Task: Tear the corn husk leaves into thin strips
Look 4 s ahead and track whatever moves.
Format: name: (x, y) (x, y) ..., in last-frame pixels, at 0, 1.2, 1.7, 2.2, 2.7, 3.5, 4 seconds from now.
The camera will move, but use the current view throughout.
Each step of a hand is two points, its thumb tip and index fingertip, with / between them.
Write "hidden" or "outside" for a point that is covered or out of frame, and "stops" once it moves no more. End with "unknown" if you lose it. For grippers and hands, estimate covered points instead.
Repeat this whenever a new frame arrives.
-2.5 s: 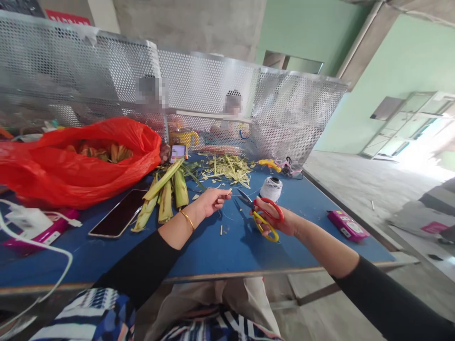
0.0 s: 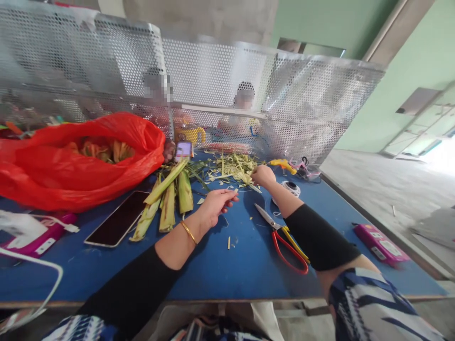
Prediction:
small bundle of corn husk strips: (247, 179) (241, 183) (245, 190) (245, 192) (243, 191) (246, 198) (248, 201)
piece of white string: (230, 194) (254, 185) (256, 186) (257, 186) (258, 187) hidden hidden
left hand: (239, 193)/(236, 196) (245, 189)/(248, 189) (248, 197)/(250, 196) (248, 198)/(250, 198) (250, 197)/(247, 200) (249, 204)/(246, 208) (241, 188)/(245, 201)
right hand: (253, 177)/(251, 178) (264, 190)/(261, 191) (251, 196)/(250, 198) (251, 196)/(248, 199) (264, 188)/(265, 193) (253, 202)/(255, 204) (258, 201)/(258, 206)

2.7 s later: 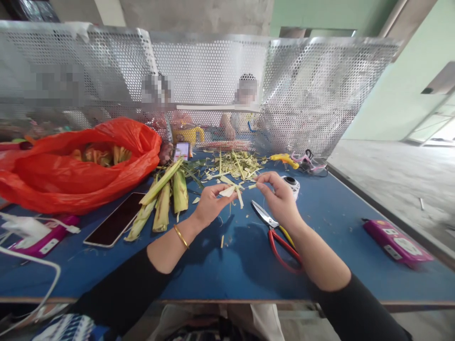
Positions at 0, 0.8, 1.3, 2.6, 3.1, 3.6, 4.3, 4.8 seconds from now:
small bundle of corn husk strips: (234, 189) (237, 196) (240, 198) (239, 202) (239, 203) (233, 205) (242, 202) (241, 199)
left hand: (240, 194)/(239, 197) (241, 201)/(238, 206) (232, 185)/(238, 199) (242, 199)/(244, 199) (243, 201)/(242, 201) unknown
right hand: (256, 184)/(257, 189) (244, 199)/(247, 201) (248, 198)/(248, 203) (242, 197)/(245, 202) (243, 196)/(246, 200) (242, 200)/(237, 207) (243, 195)/(247, 194) (242, 196)/(246, 192)

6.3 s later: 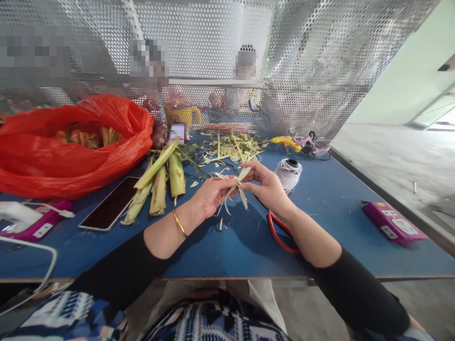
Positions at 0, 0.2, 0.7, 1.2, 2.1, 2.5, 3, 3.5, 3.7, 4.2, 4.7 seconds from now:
small bundle of corn husk strips: (237, 183) (238, 183) (235, 187) (237, 189) (233, 189) (235, 191) (235, 189) (236, 190) (233, 183) (230, 177) (223, 195)
piece of white string: hidden hidden hidden hidden hidden hidden hidden (241, 186) (247, 169) (241, 179) hidden
left hand: (238, 182)/(235, 179) (239, 181)/(236, 179) (243, 186)/(237, 183) (243, 185)/(240, 188) (240, 187)/(237, 192) (243, 191)/(241, 192) (243, 187)/(240, 191) (243, 187)/(239, 191) (237, 178)/(235, 180) (235, 174)/(231, 176) (235, 181)/(227, 183)
right hand: (238, 185)/(240, 168) (238, 186)/(240, 168) (240, 183)/(239, 186) (244, 182)/(240, 188) (243, 184)/(239, 189) (242, 186)/(244, 192) (246, 182)/(244, 188) (242, 180)/(244, 187) (251, 170)/(253, 176) (245, 181)/(245, 188) (216, 177)/(216, 183)

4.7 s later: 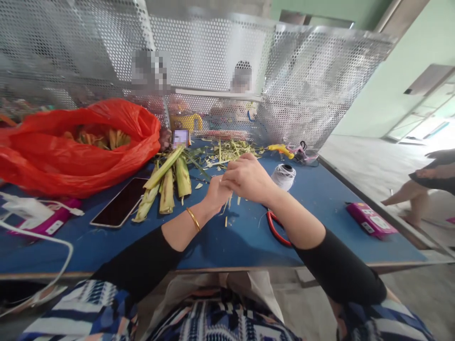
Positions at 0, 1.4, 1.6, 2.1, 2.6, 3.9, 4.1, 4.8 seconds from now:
small bundle of corn husk strips: (229, 194) (236, 180) (240, 183) (237, 184) (234, 182) (233, 182) (237, 187) (234, 177)
piece of white string: hidden (259, 191) (259, 185) (246, 179) (242, 182) hidden hidden (241, 185)
left hand: (239, 182)/(232, 184) (240, 175)/(237, 177) (242, 179)/(241, 180) (240, 182)/(240, 182) (237, 180)/(235, 181) (238, 184)/(240, 189) (244, 192)/(242, 200) (235, 177)/(236, 181)
right hand: (225, 178)/(224, 184) (278, 203)/(278, 207) (268, 190)/(275, 194) (245, 181)/(250, 182) (248, 182)/(248, 188) (245, 184)/(239, 189) (247, 182)/(245, 189) (242, 187)/(241, 192)

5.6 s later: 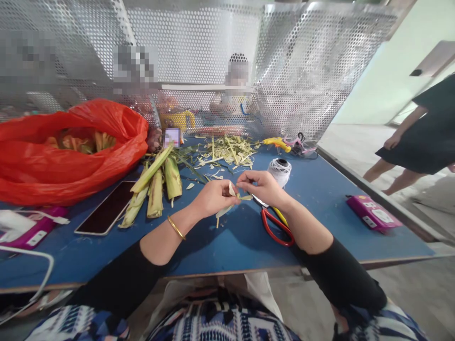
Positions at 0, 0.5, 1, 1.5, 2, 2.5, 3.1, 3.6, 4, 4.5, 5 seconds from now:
small bundle of corn husk strips: (235, 195) (225, 178) (231, 194) (228, 179) (224, 181) (235, 188) (230, 184) (233, 203) (229, 203) (225, 206) (224, 211)
piece of white string: (235, 185) (231, 184) hidden hidden hidden hidden hidden hidden (227, 194) (229, 197) (231, 200)
left hand: (241, 203)/(238, 198) (229, 178)/(225, 179) (239, 198)/(235, 195) (233, 179)/(227, 178) (229, 182)/(226, 182) (241, 189)/(235, 187) (224, 184)/(225, 185) (231, 202)/(230, 205) (221, 197)/(223, 201) (225, 193)/(224, 199) (229, 198)/(229, 202)
right hand: (238, 184)/(239, 189) (230, 186)/(235, 191) (236, 184)/(238, 190) (231, 184)/(234, 188) (235, 185)/(236, 193) (234, 186)/(237, 189) (236, 183)/(238, 188) (235, 195)/(233, 198) (235, 198)/(233, 201) (231, 201)/(231, 206) (236, 200)/(237, 203)

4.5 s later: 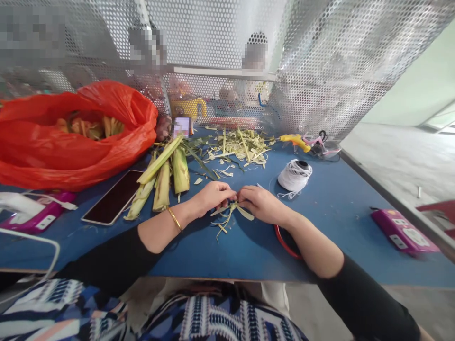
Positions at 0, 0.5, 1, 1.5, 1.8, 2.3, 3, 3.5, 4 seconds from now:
left hand: (235, 194)/(233, 201) (239, 199)/(238, 204) (240, 206)/(241, 206) (239, 206)/(237, 204) (239, 205)/(238, 203) (240, 204)/(238, 202) (237, 200)/(234, 197) (241, 203)/(234, 198) (232, 197)/(233, 201)
right hand: (240, 203)/(240, 209) (246, 201)/(247, 205) (236, 194)/(239, 193) (240, 199)/(240, 201) (240, 195)/(241, 198) (239, 195)/(240, 194) (236, 205)/(237, 199) (239, 199)/(234, 195) (245, 201)/(235, 196)

